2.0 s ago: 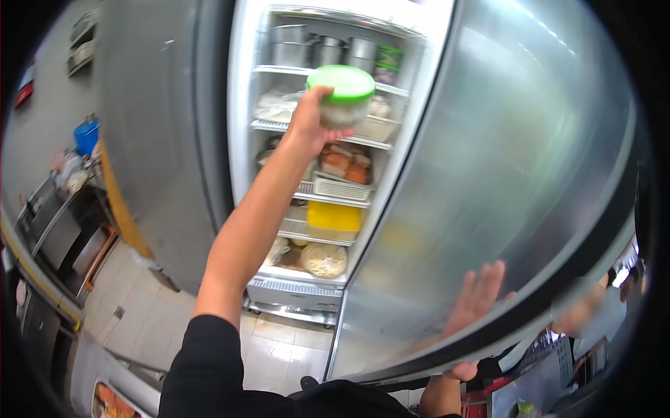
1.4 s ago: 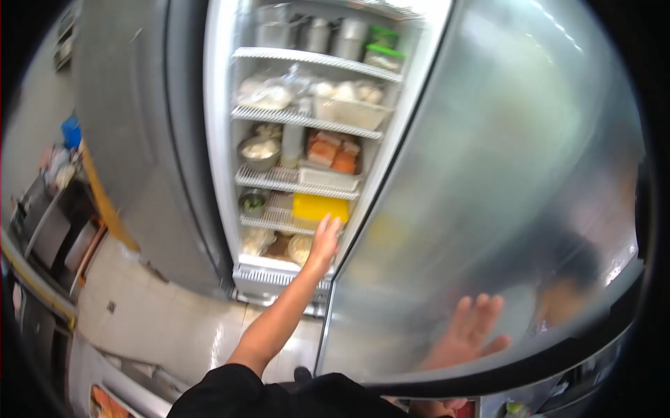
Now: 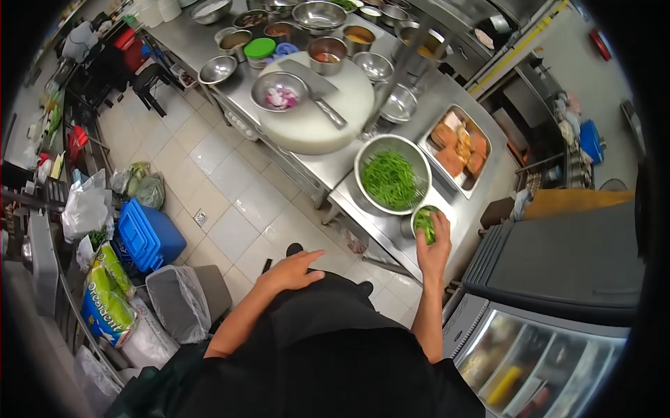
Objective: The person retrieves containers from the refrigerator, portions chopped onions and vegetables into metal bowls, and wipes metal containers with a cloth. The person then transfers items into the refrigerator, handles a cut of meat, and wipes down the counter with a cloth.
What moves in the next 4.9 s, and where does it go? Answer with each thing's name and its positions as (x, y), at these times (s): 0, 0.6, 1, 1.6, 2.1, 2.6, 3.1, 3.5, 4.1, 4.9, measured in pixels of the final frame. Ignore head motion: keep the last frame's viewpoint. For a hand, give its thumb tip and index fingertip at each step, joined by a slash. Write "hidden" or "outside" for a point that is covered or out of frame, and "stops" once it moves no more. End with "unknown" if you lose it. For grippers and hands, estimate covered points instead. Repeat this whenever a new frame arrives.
clear tub with green lid, reddish contents: (261, 52) (261, 52) (261, 52) (261, 52) (261, 52) (261, 52) (261, 52) (258, 49) (301, 38) (238, 43)
steel canister of chopped tomatoes: (327, 55) (327, 55) (327, 55) (327, 55) (330, 53) (314, 27) (321, 45) stops
left hand: (322, 275)/(323, 251) (232, 209)/(232, 190) (206, 131)/(208, 120) (200, 112)/(211, 107) (198, 88)/(195, 94) (196, 106)/(196, 109) (196, 108)/(197, 109) (196, 96)/(198, 97) (208, 98)/(209, 101) (220, 41)/(238, 37)
right hand: (421, 230)/(432, 212) (295, 102)/(299, 92) (279, 49)/(283, 44) (310, 74)/(322, 72) (317, 57)/(325, 55) (303, 34)/(307, 29) (281, 38)/(291, 31) (246, 54)/(264, 39) (291, 26)/(311, 24) (223, 33)/(255, 23)

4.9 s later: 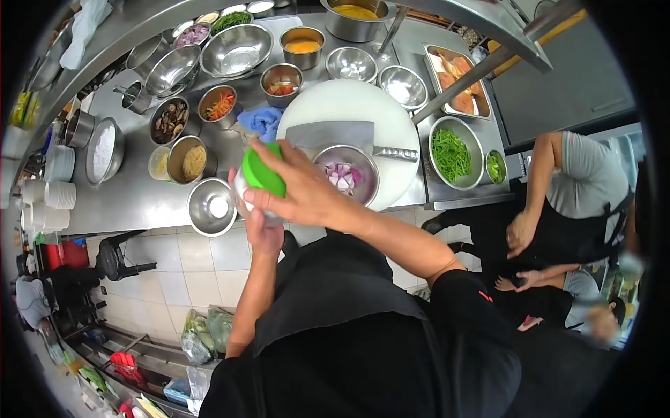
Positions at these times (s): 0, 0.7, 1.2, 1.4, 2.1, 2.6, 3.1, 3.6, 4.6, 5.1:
clear tub with green lid, reddish contents: (260, 180) (310, 137) (390, 164) (411, 171) (532, 157) (548, 142) (560, 121) (562, 108) hidden hidden
glass refrigerator door: (590, 187) (590, 187) (590, 187) (590, 187) (590, 187) (590, 187) (626, 159) (621, 172) (601, 296) (591, 309)
left hand: (253, 207)/(236, 168) (248, 191)/(247, 172) (385, 171)/(369, 142) (410, 166)/(412, 154) (539, 153)/(535, 147) (550, 134)/(549, 133) (561, 112)/(560, 114) (563, 100)/(561, 100) unknown
right hand: (252, 196)/(263, 138) (308, 161)/(312, 96) (398, 200)/(409, 135) (461, 204)/(481, 145) (574, 199)/(574, 195) (604, 160)/(606, 156) (608, 123)/(608, 125) (606, 127)/(606, 129) (617, 268)/(623, 291) (612, 276)/(613, 300)

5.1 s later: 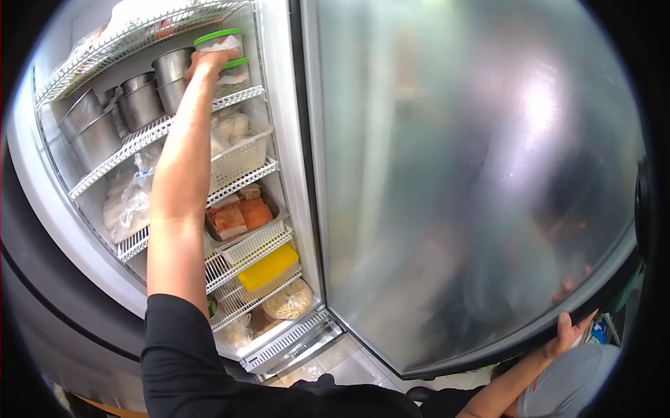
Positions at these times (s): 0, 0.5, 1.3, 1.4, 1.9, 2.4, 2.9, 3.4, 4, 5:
glass refrigerator door: (471, 188) (457, 197) (448, 172) (447, 166) (364, 157) (364, 157) (364, 157) (364, 157) (466, 268) (412, 411)
steel canister of pale green vegetables: (173, 66) (173, 66) (169, 62) (164, 61) (134, 59) (121, 74) (158, 100) hidden hidden hidden
steel canister of chopped red onions: (176, 96) (176, 96) (176, 96) (176, 96) (176, 96) (172, 88) (227, 81) (382, 317) (398, 385) (388, 384)
left hand: (238, 50)/(216, 55) (229, 54)/(188, 45) (171, 70)/(155, 60) (163, 72)/(149, 60) (134, 58)/(116, 55) (122, 73)/(103, 68) (155, 96)/(142, 84) (347, 319)/(387, 288) (404, 361)/(410, 377) (397, 392)/(401, 386)
right hand: (566, 311)/(596, 274) (565, 312)/(589, 285) (565, 312)/(579, 301) (565, 311)/(578, 299) (306, 263)/(312, 223) (163, 100)/(171, 78) (217, 95)/(237, 70) (405, 369)/(427, 361) (505, 271)/(552, 266) outside/(372, 403)

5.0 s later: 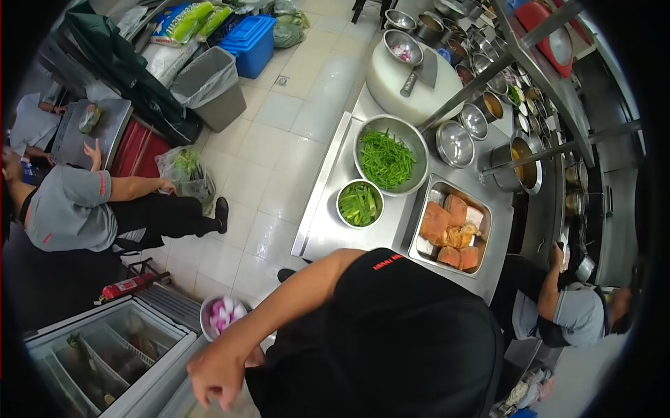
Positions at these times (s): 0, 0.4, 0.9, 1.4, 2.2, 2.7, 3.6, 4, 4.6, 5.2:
steel canister of chopped red onions: (225, 318) (236, 398) (185, 285) (219, 133) (299, 52) (371, 13) (406, 14) (422, 16) (413, 21) (395, 4)
left hand: (215, 338)/(216, 316) (212, 385)/(208, 369) (173, 299)/(179, 275) (189, 134)/(214, 127) (282, 36)/(304, 46) (358, 1)/(375, 13) (400, 0)/(414, 17) (415, 3)/(427, 12) (411, 6)/(421, 22) outside/(408, 13)
right hand: (239, 405)/(220, 403) (232, 328)/(220, 321) (199, 285)/(193, 273) (235, 129)/(245, 113) (284, 38)/(292, 34) (363, 4)/outside (409, 36)/(415, 36) outside/(419, 0) outside (421, 44)/(424, 46)

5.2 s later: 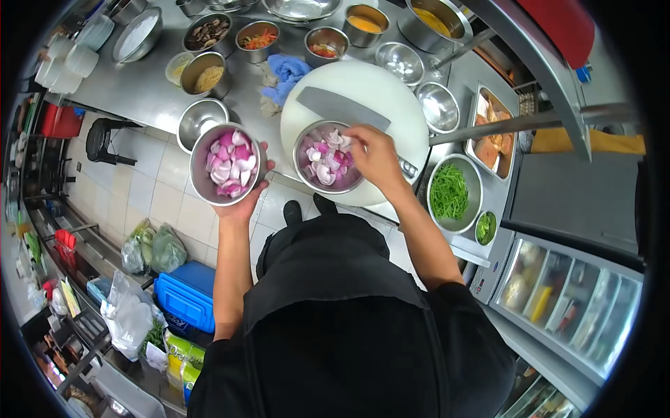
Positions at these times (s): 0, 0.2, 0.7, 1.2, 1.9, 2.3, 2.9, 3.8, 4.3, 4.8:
steel canister for cut green vegetables: (485, 228) (485, 228) (485, 228) (484, 229) (414, 234) (184, 136) (195, 96) (148, 107) (188, 81) (171, 243)
steel canister of chopped red onions: (227, 164) (218, 196) (278, 124) (294, 119) (306, 125) stops
shallow steel bowl of red onions: (330, 157) (330, 157) (352, 169) stops
blue cloth: (285, 76) (285, 76) (285, 76) (285, 76) (285, 76) (285, 76) (285, 76) (280, 62) (150, 50) (125, 243)
left hand: (204, 164)/(241, 135) (205, 200)/(225, 179) (244, 116)/(267, 107) (276, 121)/(268, 117) (367, 221)/(399, 202) (183, 137)/(166, 114) (203, 104)/(186, 69) (126, 101)/(157, 87) (161, 60)/(194, 64) (142, 224)/(189, 225)
right hand: (351, 138)/(349, 130) (358, 156)/(373, 146) (381, 180)/(391, 173) (469, 240)/(486, 240) (432, 259)/(437, 254) (302, 252)/(299, 209) (208, 169)/(218, 148) (281, 69)/(296, 58) (134, 88)/(157, 59) (110, 233)/(144, 286)

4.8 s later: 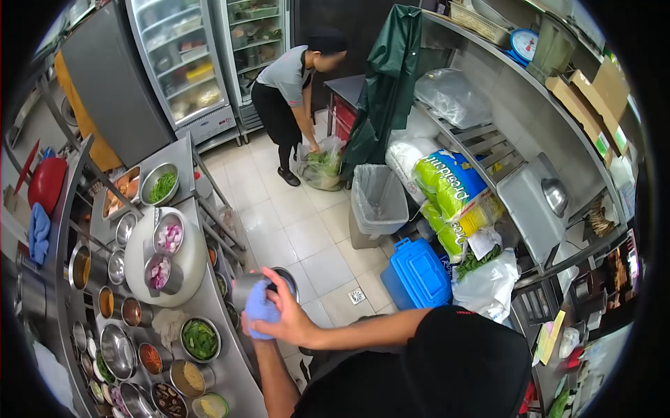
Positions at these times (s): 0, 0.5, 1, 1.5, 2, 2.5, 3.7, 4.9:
steel canister for cut green vegetables: (262, 291) (359, 274) (406, 281) (362, 324) (298, 326) (382, 297) (379, 370) (333, 305)
blue cloth: (261, 310) (386, 285) (405, 300) (377, 347) (388, 313) (421, 249) (410, 344) (368, 315)
left hand: (249, 312)/(233, 283) (365, 296)/(325, 266) (421, 295)/(371, 260) (370, 342)/(331, 299) (299, 353)/(270, 317) (382, 309)/(358, 290) (361, 336)/(350, 332) (340, 319)/(339, 307)
right hand: (253, 322)/(265, 266) (387, 279)/(373, 248) (409, 310)/(388, 297) (382, 343)/(363, 340) (401, 311)/(377, 301) (439, 276)/(412, 247) (404, 321)/(385, 335) (380, 340)/(377, 333)

